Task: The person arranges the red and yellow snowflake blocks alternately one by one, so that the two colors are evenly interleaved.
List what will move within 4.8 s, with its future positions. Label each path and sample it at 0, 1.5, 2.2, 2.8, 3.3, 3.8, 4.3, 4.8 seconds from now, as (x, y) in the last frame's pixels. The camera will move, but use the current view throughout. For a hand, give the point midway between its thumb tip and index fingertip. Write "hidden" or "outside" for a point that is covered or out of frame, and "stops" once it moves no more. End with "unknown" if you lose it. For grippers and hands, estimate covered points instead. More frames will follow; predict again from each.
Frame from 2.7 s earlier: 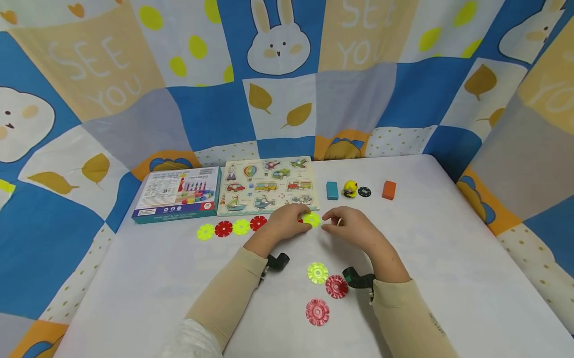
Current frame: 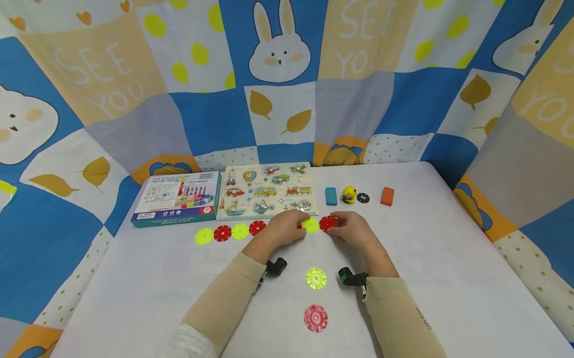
yellow snowflake block: (316, 277) (316, 277) (316, 277) (318, 285) (332, 236) (347, 218) (345, 223) (345, 223)
left hand: (309, 226) (332, 225) (329, 225) (330, 225) (331, 226) (329, 225) (328, 227) (341, 220)
right hand: (331, 222) (327, 245) (314, 278) (316, 287) (329, 236) (347, 217) (350, 224) (351, 222)

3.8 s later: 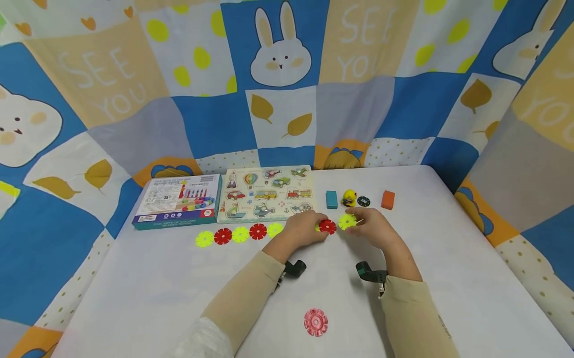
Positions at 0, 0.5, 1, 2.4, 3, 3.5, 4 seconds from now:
red snowflake block: (316, 322) (316, 322) (316, 322) (316, 322) (323, 299) (356, 213) (365, 225)
left hand: (330, 228) (328, 230) (342, 223) stops
right hand: (347, 220) (350, 228) (352, 226) (312, 328) (318, 299) (355, 215) (365, 222)

